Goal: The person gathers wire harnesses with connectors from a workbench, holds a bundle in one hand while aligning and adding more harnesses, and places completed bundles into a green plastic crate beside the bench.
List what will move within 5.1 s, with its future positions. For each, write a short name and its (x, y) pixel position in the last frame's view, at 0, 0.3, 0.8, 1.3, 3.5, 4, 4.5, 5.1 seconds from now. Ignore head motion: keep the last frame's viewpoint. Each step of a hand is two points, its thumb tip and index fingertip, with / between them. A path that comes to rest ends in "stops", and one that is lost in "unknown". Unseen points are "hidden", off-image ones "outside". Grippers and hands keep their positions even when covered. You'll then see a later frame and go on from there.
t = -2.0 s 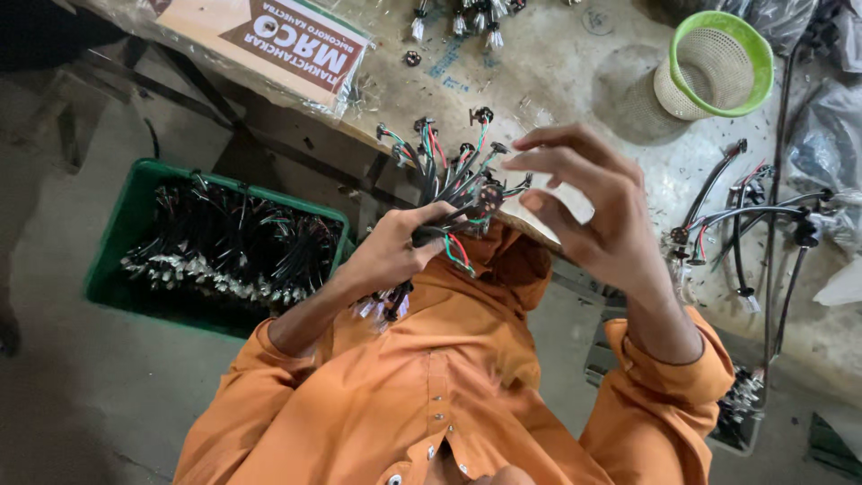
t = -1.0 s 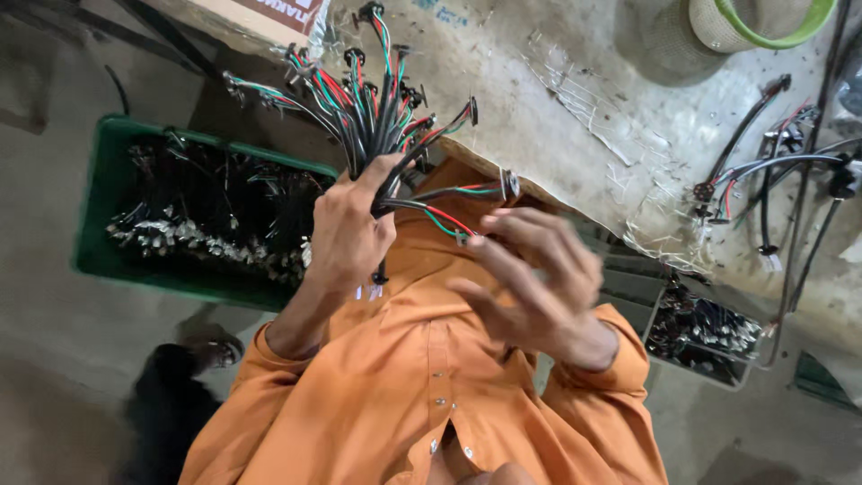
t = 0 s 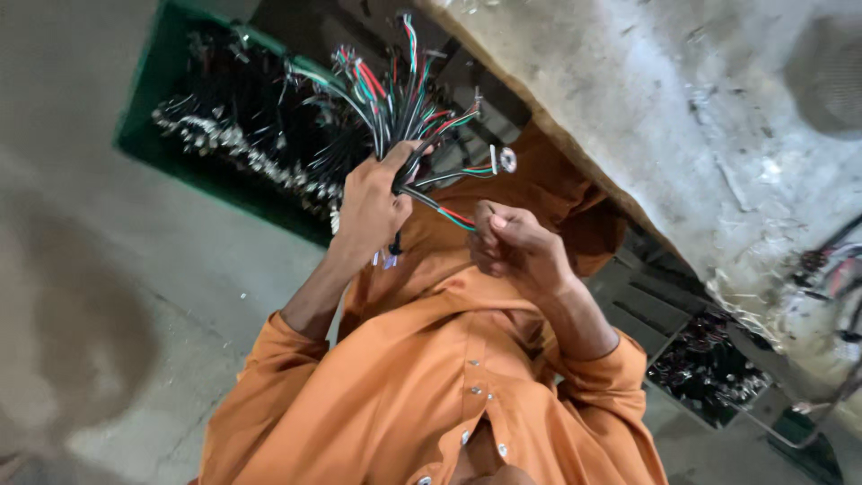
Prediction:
bundle of black wire harnesses: (393, 155) (269, 153) (252, 189) (317, 146) hidden hidden hidden hidden
left hand: (399, 192)/(424, 144) (302, 179)/(239, 126) (277, 190)/(239, 180) (329, 164)/(293, 137) unknown
right hand: (499, 218)/(495, 240) (477, 234)/(485, 174) (544, 237)/(552, 214) (544, 260)/(550, 231) (712, 202)/(732, 206) (720, 208)/(739, 212) (715, 194)/(737, 198) (700, 185)/(721, 188)

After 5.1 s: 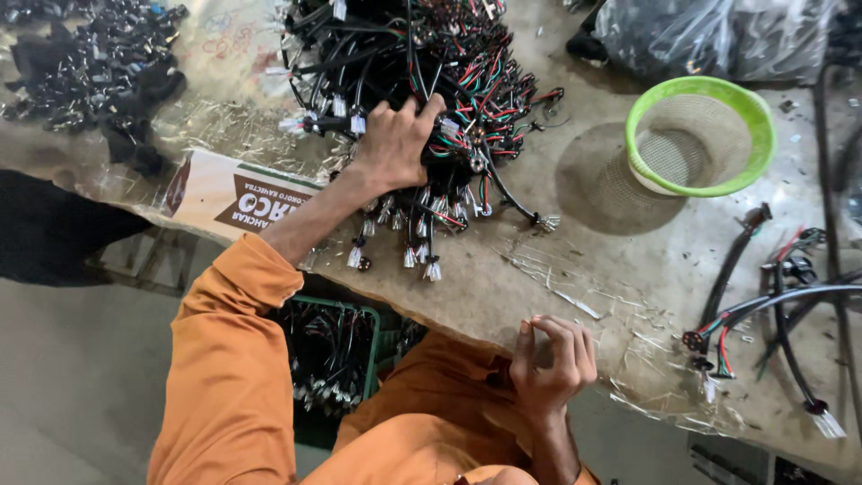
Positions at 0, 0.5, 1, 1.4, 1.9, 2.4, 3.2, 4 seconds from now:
large pile of wire harnesses: (411, 115) (419, 95) (423, 106) (421, 114) (425, 117) (428, 172) stops
black wire harness with connectors: (497, 179) (497, 193) (497, 193) (497, 193) (497, 193) (497, 193) (502, 222) (498, 348)
left hand: (421, 167)/(436, 101) (426, 112)/(422, 23) outside outside outside (459, 189)/(492, 159) (489, 197)/(488, 195) (483, 354)/(507, 352)
right hand: (529, 321)/(538, 321) (446, 308)/(458, 288) (472, 306)/(488, 296) (475, 333)/(489, 327) (454, 310)/(462, 300) (450, 346)/(460, 343) (715, 438)/(732, 437) (523, 471)/(579, 433)

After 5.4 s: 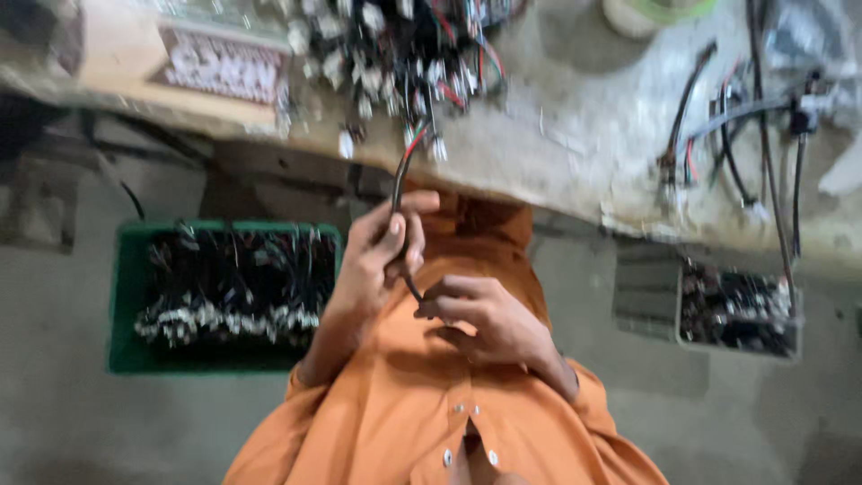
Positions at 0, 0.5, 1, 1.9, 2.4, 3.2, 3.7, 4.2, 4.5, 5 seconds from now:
black wire harness with connectors: (399, 229) (387, 235) (384, 248) (367, 238) (312, 214) (409, 285) (312, 212) (421, 236) (458, 248) (438, 223)
black wire harness with connectors: hidden hidden hidden (409, 106) (445, 105) (418, 282) (321, 236) (410, 244) (445, 255) (434, 234)
black wire harness with connectors: hidden hidden hidden hidden hidden hidden (454, 46) (464, 252) (415, 316) (422, 265)
left hand: (395, 215)/(431, 201) (392, 228)/(412, 239) (379, 254)/(378, 264) (353, 241)/(374, 248) (312, 230)/(340, 236) (406, 281)/(397, 281) (317, 242)/(340, 246) (405, 250)/(417, 241) (443, 250)/(460, 258) (434, 230)/(449, 245)
right hand: (432, 324)/(421, 307) (488, 225)/(484, 174) (463, 242)/(472, 231) (506, 175)/(503, 160) (506, 167)/(502, 159) (497, 296)/(497, 306) (495, 115)/(501, 105) (485, 317)/(491, 309) (496, 276)/(497, 281) (487, 224)/(489, 202)

